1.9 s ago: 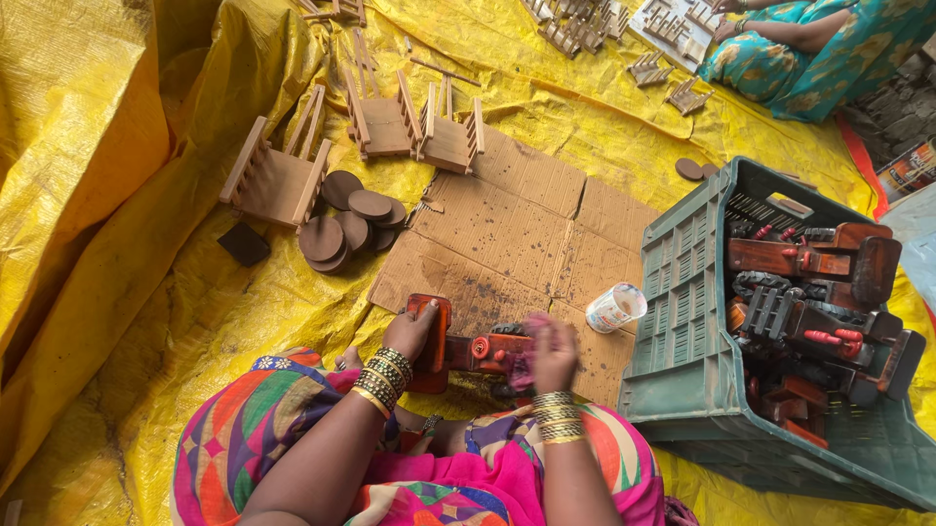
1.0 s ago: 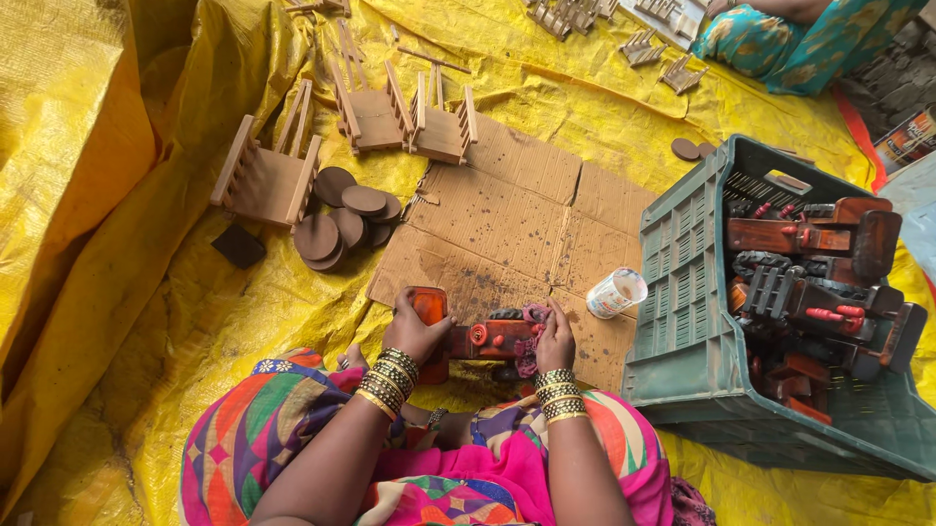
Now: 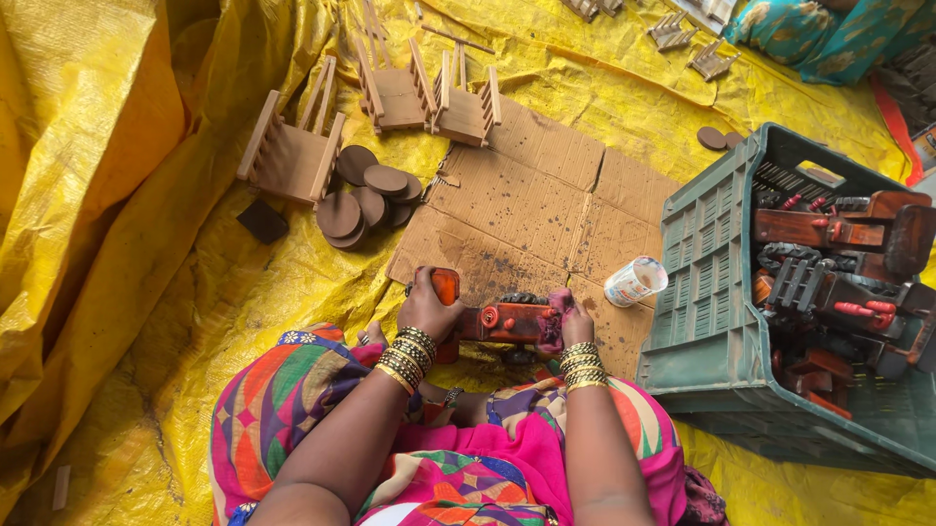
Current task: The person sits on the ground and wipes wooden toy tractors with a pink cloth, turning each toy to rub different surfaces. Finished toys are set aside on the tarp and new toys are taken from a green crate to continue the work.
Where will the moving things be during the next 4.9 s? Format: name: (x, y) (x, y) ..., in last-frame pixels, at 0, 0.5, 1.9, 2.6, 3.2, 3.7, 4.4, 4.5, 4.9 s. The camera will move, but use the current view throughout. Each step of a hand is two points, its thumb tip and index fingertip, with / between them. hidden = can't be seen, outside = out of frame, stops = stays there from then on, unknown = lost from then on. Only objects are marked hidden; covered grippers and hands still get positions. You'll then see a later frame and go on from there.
pink wiping cloth: (553, 319) (552, 325) (554, 348) (587, 305) (557, 336) (562, 360) (564, 368) (565, 374) (557, 357)
right hand: (567, 290)/(554, 284) (566, 288)/(562, 274) (556, 341)/(558, 313) (603, 298)/(602, 281) (566, 300)/(555, 298) (565, 324)/(561, 321) (566, 334)/(562, 333) (568, 343)/(565, 341) (564, 317)/(560, 313)

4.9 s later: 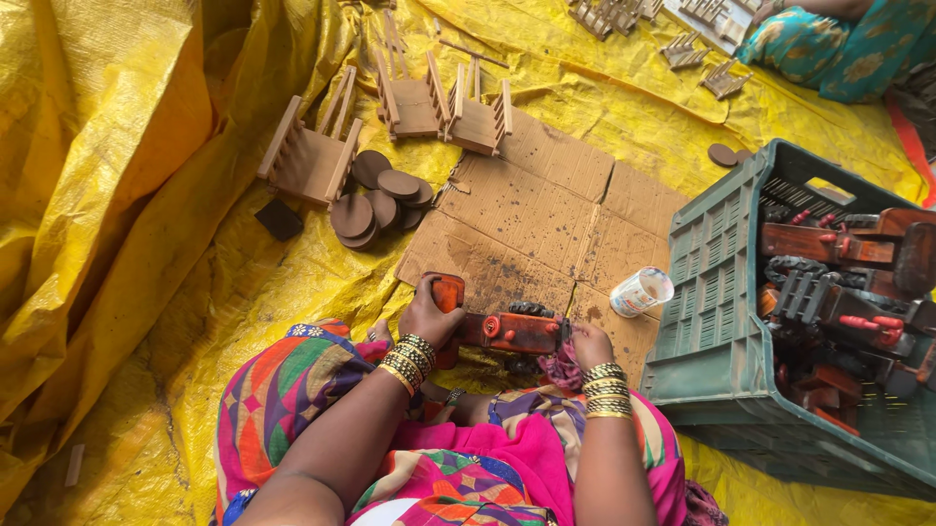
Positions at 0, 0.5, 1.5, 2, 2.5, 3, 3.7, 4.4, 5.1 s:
pink wiping cloth: (560, 364) (582, 346) (552, 354) (556, 333) (562, 361) (584, 344) (534, 319) (562, 316) (530, 314)
left hand: (461, 312)/(435, 277) (464, 314)/(439, 277) (462, 311)/(438, 278) (463, 311)/(434, 278) (457, 308)/(428, 274) (444, 307)/(411, 267) (454, 319)/(439, 272) stops
right hand: (569, 324)/(565, 321) (601, 319)/(590, 319) (567, 340)/(565, 334) (567, 318)/(566, 311) (570, 348)/(568, 344) (615, 312)/(606, 314) (534, 308)/(539, 303) (540, 317)/(561, 303) (514, 338)/(512, 302)

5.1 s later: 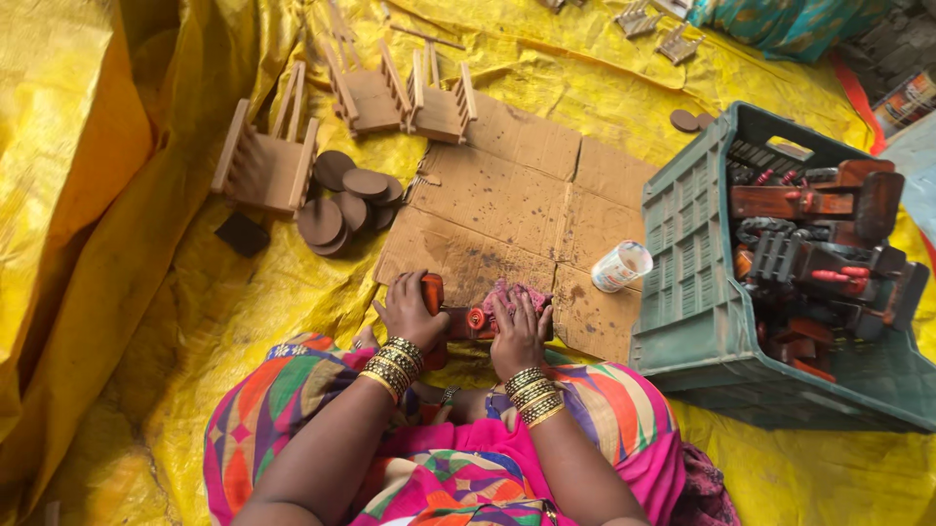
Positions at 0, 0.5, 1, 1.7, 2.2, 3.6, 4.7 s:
pink wiping cloth: (515, 302) (521, 310) (523, 306) (526, 319) (515, 325) (511, 320) (521, 323)
right hand: (502, 328)/(496, 293) (509, 345)/(517, 305) (511, 345)/(508, 314) (523, 348)/(519, 319) (512, 349)/(508, 316) (530, 319)/(523, 305) (523, 331)/(527, 303)

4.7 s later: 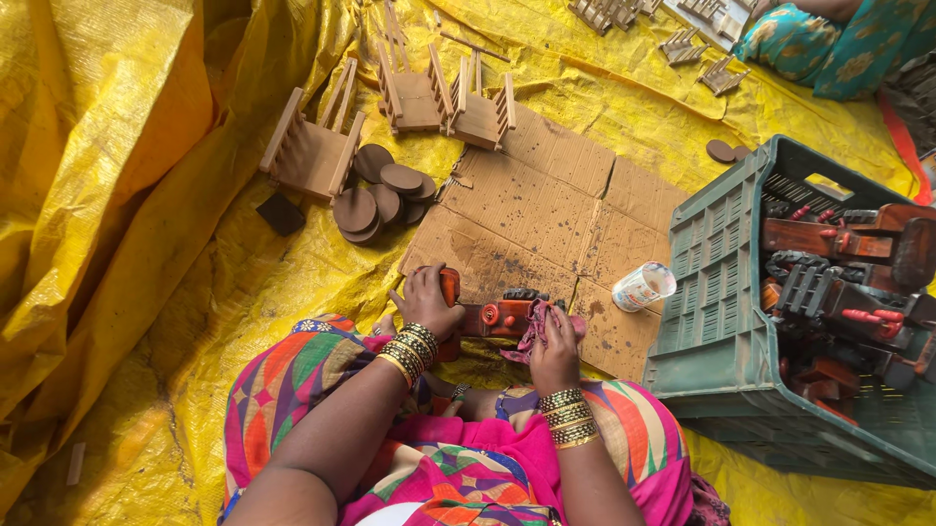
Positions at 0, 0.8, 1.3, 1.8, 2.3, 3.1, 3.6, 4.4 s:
pink wiping cloth: (538, 330) (534, 324) (527, 321) (509, 333) (505, 314) (527, 303) (533, 306) (557, 321)
right hand: (540, 338)/(546, 310) (536, 344)/(529, 325) (544, 322)/(547, 303) (527, 348)/(526, 328) (521, 323)/(516, 297) (537, 312)/(548, 289) (540, 307)/(551, 296) (555, 346)/(560, 328)

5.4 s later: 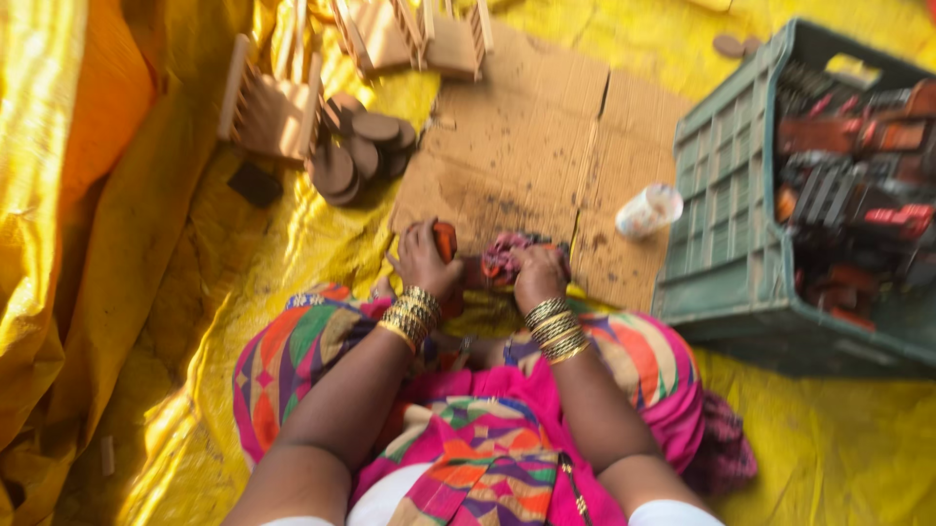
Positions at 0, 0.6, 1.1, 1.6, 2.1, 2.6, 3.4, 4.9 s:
red-brown wooden toy tractor: (480, 270) (476, 267) (486, 267) (488, 270) (483, 255) (287, 179) (225, 232) (234, 239)
pink wiping cloth: (506, 256) (493, 257) (563, 226) (636, 241) (629, 251) (623, 243) (603, 248) (582, 213)
left hand: (458, 263)/(431, 218) (456, 260)/(428, 216) (453, 244)/(414, 215) (424, 238)/(440, 254) (420, 222)/(441, 248) (189, 219)/(225, 195) (101, 292)/(149, 283) (796, 222)/(745, 159)
right hand: (529, 264)/(514, 250) (512, 253)/(490, 243) (580, 225)/(578, 212) (643, 252)/(653, 232) (633, 261)/(643, 242) (627, 256)/(637, 239) (609, 256)/(618, 244) (588, 236)/(584, 220)

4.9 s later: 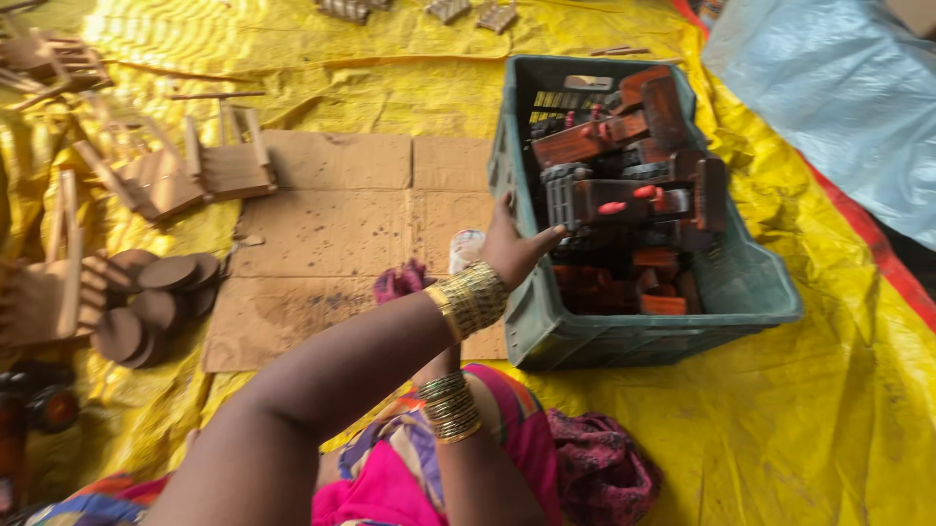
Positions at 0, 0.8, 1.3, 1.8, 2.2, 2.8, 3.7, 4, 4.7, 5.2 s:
pink wiping cloth: (399, 283) (384, 295) (380, 296) (432, 310) (442, 302) (447, 301) (366, 338) (325, 343) (293, 345) (300, 349)
dark wooden toy tractor with red knobs: (632, 202) (639, 204) (650, 206) (330, 235) (204, 389) (350, 320) (363, 310) (358, 309) (354, 315) (351, 316)
left hand: (563, 232)/(505, 188) (599, 192)/(569, 185) (596, 181)/(573, 155) (211, 249)/(208, 231) (147, 408)/(125, 400) (289, 340)/(303, 342) (316, 348)/(299, 333) (304, 343)/(297, 326) (286, 347)/(282, 347) (283, 344)/(280, 339)
right hand: (412, 304)/(407, 288) (379, 318)/(371, 308) (382, 308)/(373, 300) (460, 298)/(460, 277) (461, 304)/(463, 288) (458, 301)/(467, 284) (383, 339)/(383, 322) (339, 352)/(323, 328) (310, 339)/(288, 328) (313, 346)/(291, 330)

